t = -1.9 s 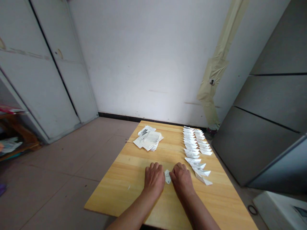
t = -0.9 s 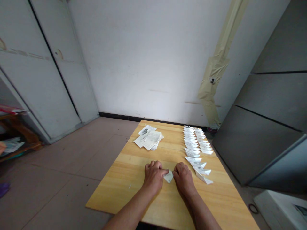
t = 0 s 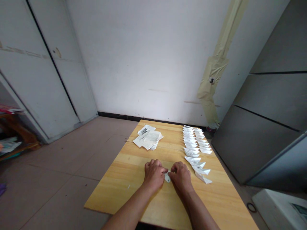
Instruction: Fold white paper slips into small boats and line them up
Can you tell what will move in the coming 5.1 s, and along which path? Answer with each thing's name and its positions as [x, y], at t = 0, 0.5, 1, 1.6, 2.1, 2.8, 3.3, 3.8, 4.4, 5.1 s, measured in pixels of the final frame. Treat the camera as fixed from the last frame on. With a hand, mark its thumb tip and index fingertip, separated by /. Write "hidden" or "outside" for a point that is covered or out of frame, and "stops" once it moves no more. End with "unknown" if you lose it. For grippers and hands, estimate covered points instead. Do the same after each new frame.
partly folded white paper slip: [167, 177] [168, 177] [168, 177] [168, 176] [168, 175] [167, 175] [167, 175] [171, 167] [167, 170] [167, 172]
right hand: [173, 172]/[172, 172] [173, 172]/[173, 173] [174, 173]/[173, 173] [177, 173]/[173, 172] [179, 175]/[172, 172] [174, 176]/[170, 174] [173, 177]/[170, 175] [172, 170]/[173, 164] [169, 170]/[170, 175] [173, 174]/[171, 178]

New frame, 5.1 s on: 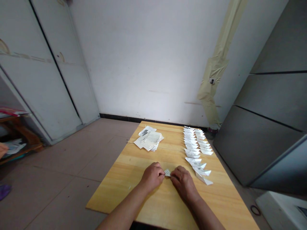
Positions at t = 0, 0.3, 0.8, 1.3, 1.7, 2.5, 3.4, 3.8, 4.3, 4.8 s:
left hand: [162, 174]/[164, 178] [162, 172]/[163, 176] [162, 170]/[162, 174] [163, 170]/[162, 171] [163, 170]/[162, 170] [164, 171]/[169, 172] [164, 171]/[169, 172] [164, 171]/[169, 171] [164, 170]/[168, 173] [159, 172]/[164, 172]
right hand: [173, 175]/[171, 179] [173, 172]/[172, 178] [174, 171]/[173, 176] [174, 172]/[174, 176] [175, 172]/[174, 175] [179, 176]/[174, 176] [180, 175]/[176, 176] [179, 176]/[175, 174] [172, 173]/[169, 174] [173, 172]/[169, 172]

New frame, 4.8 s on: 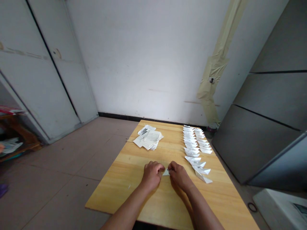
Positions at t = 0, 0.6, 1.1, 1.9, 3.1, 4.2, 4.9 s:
partly folded white paper slip: [166, 172] [166, 172] [166, 172] [167, 173] [173, 169] stops
left hand: [158, 171]/[164, 171] [160, 172]/[165, 170] [161, 170]/[164, 171] [161, 172]/[167, 171] [170, 170]/[170, 171] [171, 169]/[174, 164] [170, 171]/[174, 167]
right hand: [172, 171]/[169, 171] [173, 171]/[169, 171] [171, 175]/[168, 171] [177, 174]/[173, 171] [174, 171]/[173, 170] [174, 169]/[172, 162] [174, 170]/[170, 165]

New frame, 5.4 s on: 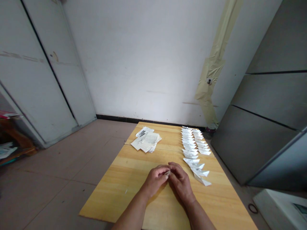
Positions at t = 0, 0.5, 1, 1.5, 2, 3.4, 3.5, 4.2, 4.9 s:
left hand: [170, 176]/[173, 170] [169, 170]/[173, 168] [167, 169]/[169, 166] [165, 169]/[163, 169] [163, 167]/[162, 167] [165, 167]/[163, 169] [166, 168]/[164, 169] [169, 171]/[168, 172] [169, 173]/[171, 171]
right hand: [170, 172]/[167, 168] [169, 173]/[167, 167] [170, 173]/[167, 167] [170, 173]/[167, 167] [170, 174]/[166, 172] [169, 175]/[166, 173] [170, 175]/[166, 173] [169, 174]/[170, 176] [169, 175]/[170, 176]

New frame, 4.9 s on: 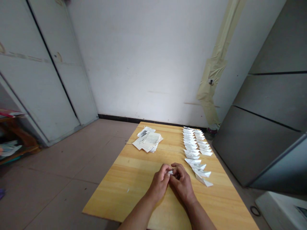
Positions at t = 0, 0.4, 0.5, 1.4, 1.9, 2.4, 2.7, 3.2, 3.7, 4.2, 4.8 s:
partly folded white paper slip: [170, 172] [170, 170] [171, 171] [168, 177] [169, 182] [167, 179] [166, 178] [167, 177] [167, 175] [169, 176] [168, 179]
left hand: [171, 173]/[173, 171] [172, 174]/[174, 166] [172, 174]/[174, 167] [171, 178]/[174, 177] [171, 182]/[168, 179] [166, 186]/[163, 185] [166, 184]/[162, 183] [168, 178]/[164, 176] [168, 178]/[167, 169] [169, 180]/[165, 182] [170, 184]/[163, 187]
right hand: [171, 175]/[172, 176] [171, 174]/[169, 174] [171, 174]/[170, 175] [167, 181]/[168, 182] [170, 185]/[171, 184] [170, 186]/[169, 187] [169, 183]/[170, 185] [167, 179]/[171, 178] [167, 176]/[168, 178] [171, 173]/[172, 176] [169, 177]/[171, 181]

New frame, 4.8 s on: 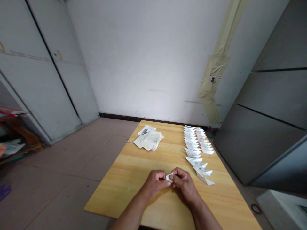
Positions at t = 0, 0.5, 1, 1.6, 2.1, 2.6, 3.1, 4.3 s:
partly folded white paper slip: [169, 178] [169, 178] [169, 178] [167, 173] [167, 172] [167, 171] [169, 175] [168, 176]
left hand: [171, 182]/[164, 186] [168, 182]/[163, 184] [169, 178]/[163, 181] [167, 176]/[163, 181] [171, 177]/[166, 179] [170, 176]/[168, 179] [170, 178]/[164, 181] [168, 174]/[167, 176]

